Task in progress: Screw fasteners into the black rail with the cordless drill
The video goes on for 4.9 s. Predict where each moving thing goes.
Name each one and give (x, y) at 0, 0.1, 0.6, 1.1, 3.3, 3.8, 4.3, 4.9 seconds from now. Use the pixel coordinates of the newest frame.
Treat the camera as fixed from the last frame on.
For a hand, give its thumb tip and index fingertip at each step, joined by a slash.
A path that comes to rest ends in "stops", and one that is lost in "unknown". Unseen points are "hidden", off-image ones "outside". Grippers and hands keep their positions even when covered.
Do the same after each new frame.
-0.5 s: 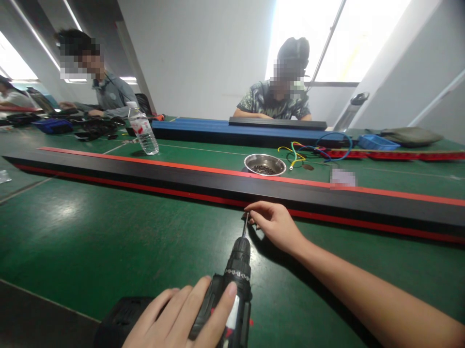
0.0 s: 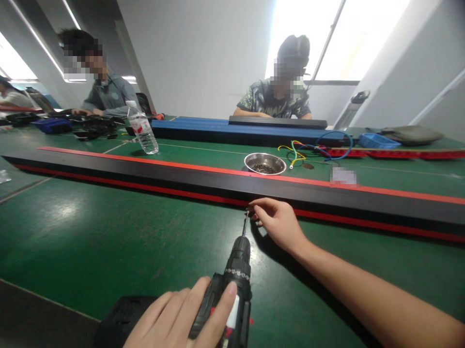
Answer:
small metal screw: (247, 213) (248, 211) (253, 203) (252, 204) (248, 212) stops
right hand: (254, 208)/(247, 207) (257, 205)/(251, 204) (259, 203)/(254, 202) (258, 204)/(253, 202) (251, 207)/(247, 208) (256, 215)/(249, 207) (261, 214)/(253, 209) (261, 214)/(253, 210)

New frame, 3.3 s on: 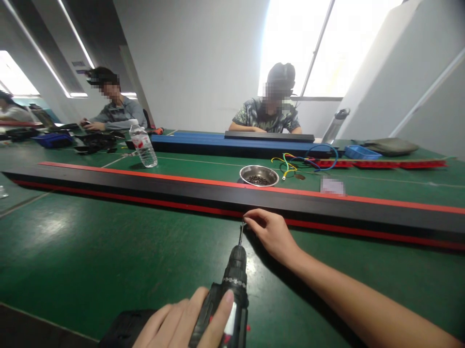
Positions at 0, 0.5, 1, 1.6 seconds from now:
right hand: (246, 218)/(242, 219) (251, 226)/(244, 218) (256, 225)/(248, 220) (256, 224)/(248, 220)

